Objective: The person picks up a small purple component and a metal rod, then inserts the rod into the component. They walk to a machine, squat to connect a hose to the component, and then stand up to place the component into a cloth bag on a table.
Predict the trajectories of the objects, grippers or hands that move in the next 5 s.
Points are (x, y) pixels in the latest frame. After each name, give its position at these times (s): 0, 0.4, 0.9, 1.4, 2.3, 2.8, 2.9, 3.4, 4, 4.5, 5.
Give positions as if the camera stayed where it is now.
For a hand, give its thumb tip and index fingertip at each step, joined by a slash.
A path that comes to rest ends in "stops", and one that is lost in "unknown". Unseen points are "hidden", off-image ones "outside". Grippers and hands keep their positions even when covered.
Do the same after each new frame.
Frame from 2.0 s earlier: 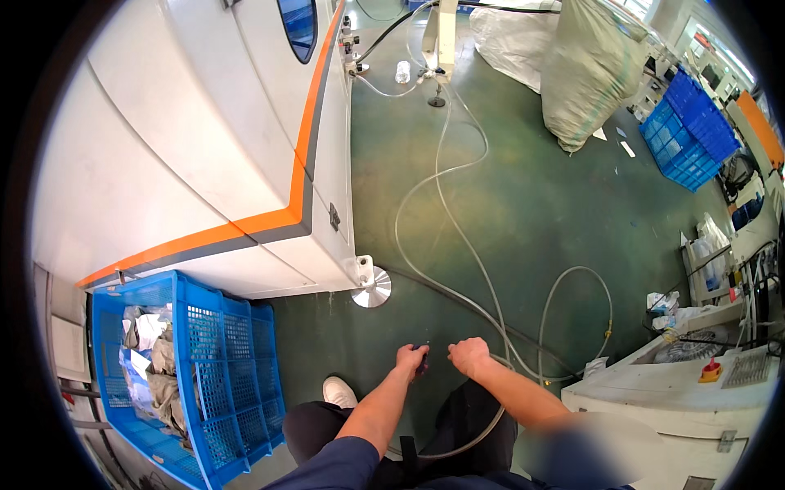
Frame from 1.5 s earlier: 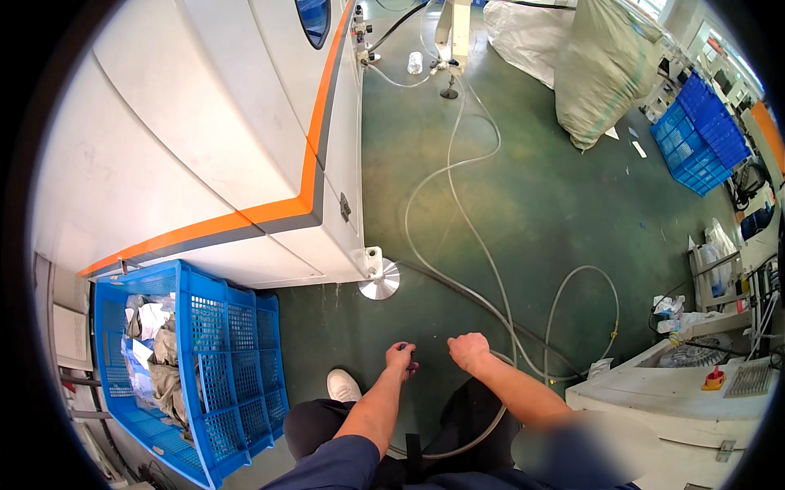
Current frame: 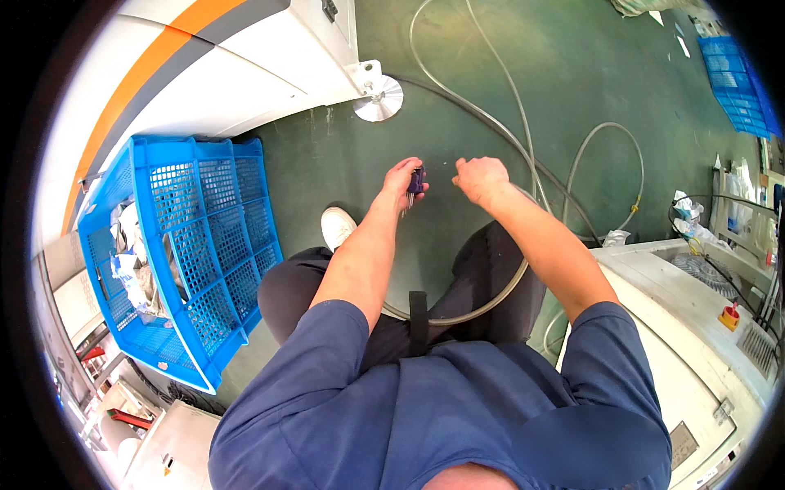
purple hex key set: (416, 183) (422, 183) (481, 206) (466, 208) (438, 212) (446, 209) (449, 211) (445, 219) (455, 225) stops
translucent hose: (491, 305) (489, 304) (448, 270) (347, 153) (350, 162) (352, 159) (355, 160) (394, 237) (404, 253) stops
left hand: (421, 161)/(419, 159) (435, 160)/(436, 165) (516, 202)/(509, 208) (432, 188)/(419, 180) (430, 219)/(414, 208) (442, 219)/(427, 210) (445, 223)/(431, 213) (477, 203)/(458, 214) (490, 207)/(473, 222) stops
right hand: (456, 180)/(468, 171) (466, 162)/(476, 164) (488, 130)/(484, 143) (467, 125)/(456, 132) (491, 119)/(500, 130) (503, 114)/(509, 124) (509, 112)/(513, 123) (551, 98)/(518, 100) (531, 99)/(505, 107) (529, 100)/(505, 107) (517, 106)/(506, 103)

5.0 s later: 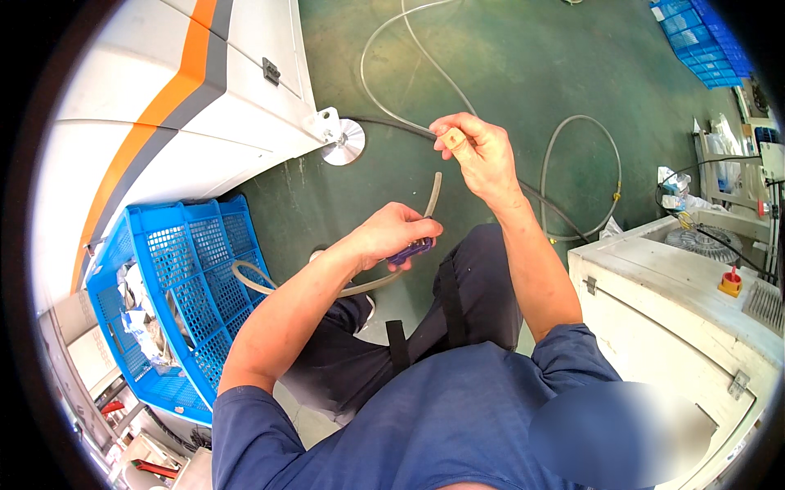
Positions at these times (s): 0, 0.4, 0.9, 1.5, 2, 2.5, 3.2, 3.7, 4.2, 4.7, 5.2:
purple hex key set: (411, 251) (409, 241) (417, 229) (405, 203) (408, 201) (316, 214) (279, 227) (283, 227) (280, 231) (317, 202) (235, 400)
translucent hose: (368, 287) (379, 280) (392, 279) (452, 176) (460, 144) (449, 212) (465, 195) (454, 182) (445, 180) (383, 171) (362, 212)
left hand: (440, 229)/(429, 246) (437, 217)/(427, 236) (434, 244)/(413, 252) (421, 217)/(401, 219) (427, 198)/(414, 213) (331, 219)/(320, 232) (286, 229)/(278, 235) (291, 227)/(284, 236) (289, 230)/(282, 236) (322, 204)/(310, 212) (233, 395)/(253, 400)
right hand: (440, 131)/(433, 130) (462, 142)/(434, 157) (467, 131)/(442, 166) (469, 138)/(411, 165) (441, 141)/(405, 154) (351, 101)/(368, 113) (339, 113)/(344, 112) (342, 124)/(348, 119) (336, 113)/(340, 112) (336, 89)/(340, 90) (293, 159)/(312, 174)

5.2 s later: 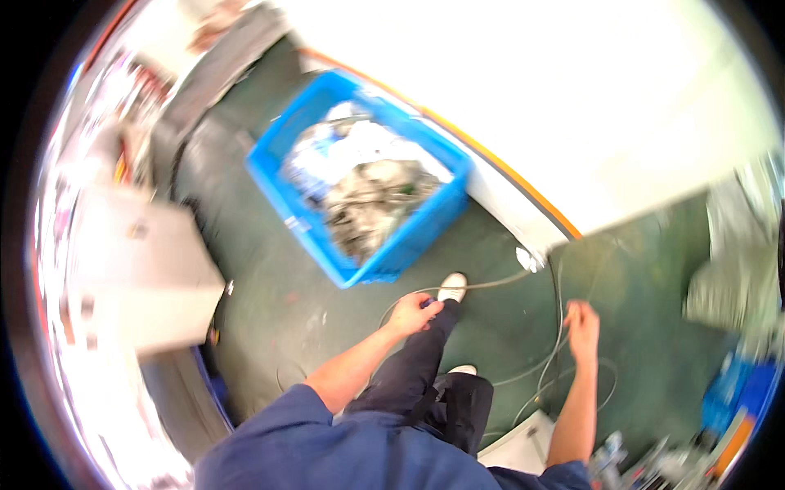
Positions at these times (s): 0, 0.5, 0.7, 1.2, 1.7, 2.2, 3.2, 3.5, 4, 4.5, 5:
purple hex key set: (428, 306) (276, 427) (254, 416) (170, 328) (144, 245) (162, 113) hidden hidden (201, 44) stops
translucent hose: (491, 284) (436, 291) (436, 291) (436, 291) hidden hidden hidden hidden hidden hidden hidden
cream cloth bag with orange straps: (217, 24) (217, 24) (217, 24) (217, 24) (217, 24) (217, 24) (217, 40) (226, 40) (214, 43) (211, 45) (206, 42)
left hand: (440, 307)/(435, 315) (272, 418)/(276, 424) (246, 406)/(252, 411) (160, 314)/(165, 318) (137, 234)/(142, 236) (155, 111)/(161, 106) (195, 52)/(199, 45) (203, 49)/(206, 52) (195, 46)/(195, 52) (193, 48)/(195, 50) (194, 35)/(196, 39)
right hand: (572, 307)/(566, 310) (496, 439)/(499, 445) (446, 399)/(448, 408) (258, 258)/(267, 260) (228, 210)/(233, 214) (237, 259)/(241, 261) (247, 244)/(253, 247) (193, 105)/(200, 103) (192, 55)/(196, 51) (184, 64)/(190, 56) (177, 66)/(186, 54)

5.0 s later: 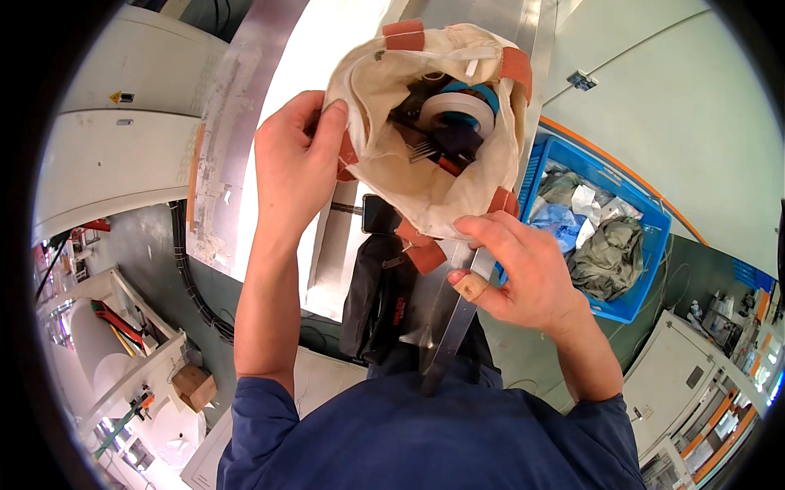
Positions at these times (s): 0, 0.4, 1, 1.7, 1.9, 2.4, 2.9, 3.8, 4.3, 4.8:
cream cloth bag with orange straps: (432, 132) (470, 141) (449, 143) (446, 142) (450, 155) (427, 153) (431, 156) (418, 160) (428, 180) (403, 180)
left hand: (340, 102)/(347, 116) (429, 131)/(420, 115) (452, 125)/(463, 89) (424, 85)/(418, 51) (431, 104)/(434, 90) (414, 151)/(420, 150) (419, 108)/(425, 106) (387, 184)/(391, 186) (388, 184)/(409, 169) (364, 365)/(366, 361)
right hand: (454, 278)/(465, 225) (460, 273)/(472, 221) (497, 249)/(499, 206) (472, 280)/(480, 227) (468, 288)/(474, 236) (459, 300)/(459, 252) (466, 305)/(465, 261) (450, 305)/(454, 258) (454, 307)/(458, 261) (464, 303)/(465, 263)

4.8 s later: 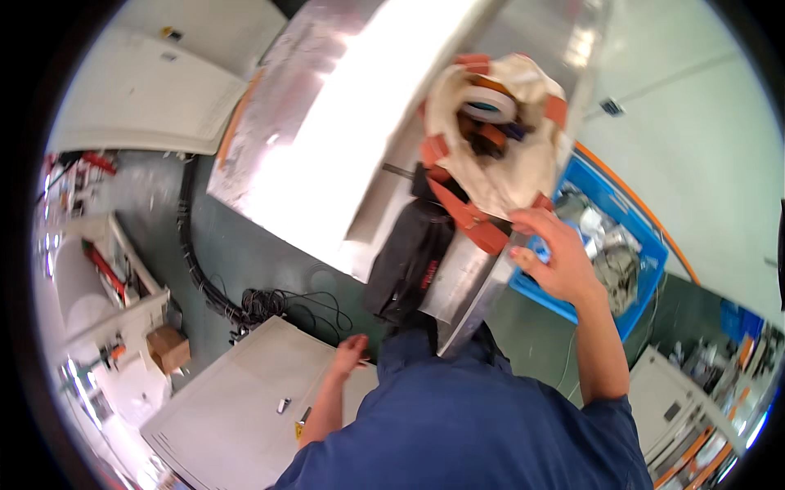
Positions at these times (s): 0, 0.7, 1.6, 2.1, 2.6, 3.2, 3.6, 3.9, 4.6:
bunch of keys: hidden hidden hidden hidden hidden hidden (344, 367) (347, 332) (403, 295)
small white and green packet: hidden hidden hidden hidden hidden hidden (332, 357) (337, 341) (375, 326)
left hand: (367, 338)/(367, 336) (416, 327)/(420, 325) (445, 313)/(445, 308) (430, 309)/(430, 303) (427, 305)/(426, 298) (392, 373)/(397, 363) (339, 361)/(332, 349) (334, 341)/(321, 307) (383, 328)/(393, 298)
right hand: (513, 255)/(518, 220) (529, 211)/(523, 198) (528, 213)/(522, 202) (531, 214)/(524, 206) (532, 216)/(526, 208) (526, 217)/(518, 207) (514, 219)/(508, 199) (435, 299)/(421, 284) (455, 267)/(433, 275)

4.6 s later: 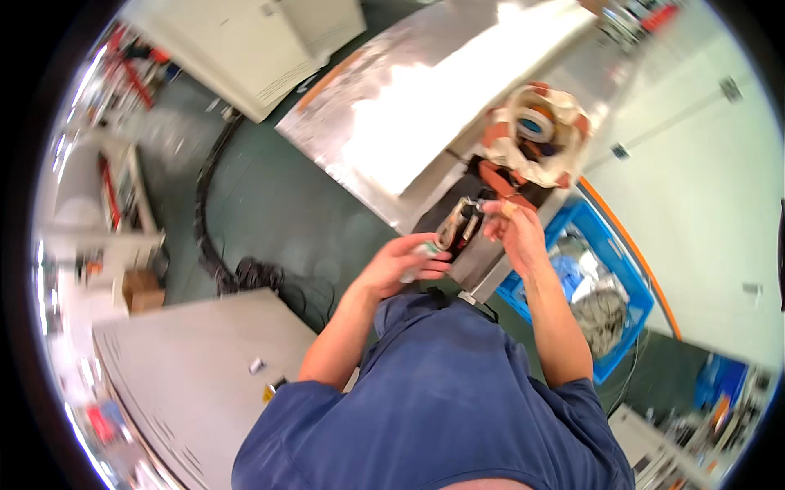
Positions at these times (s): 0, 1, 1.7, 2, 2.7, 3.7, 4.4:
cream cloth bag with orange straps: (537, 135) (537, 135) (529, 115) (522, 121) (523, 128) (532, 125) (530, 127)
bunch of keys: (460, 223) (528, 203) (554, 109) (526, 100) (519, 103) (518, 111) hidden
left hand: (429, 259)/(440, 239) (485, 125)/(473, 107) (489, 94)/(485, 88) (483, 95)/(489, 83) (490, 107)/(504, 100) (497, 104)/(506, 90) (496, 97)/(501, 84)
right hand: (507, 203)/(487, 211) (557, 224)/(540, 212) (576, 122)/(552, 113) (551, 97)/(528, 97) (576, 105)/(532, 100) (539, 86)/(513, 110) (520, 99)/(509, 117)

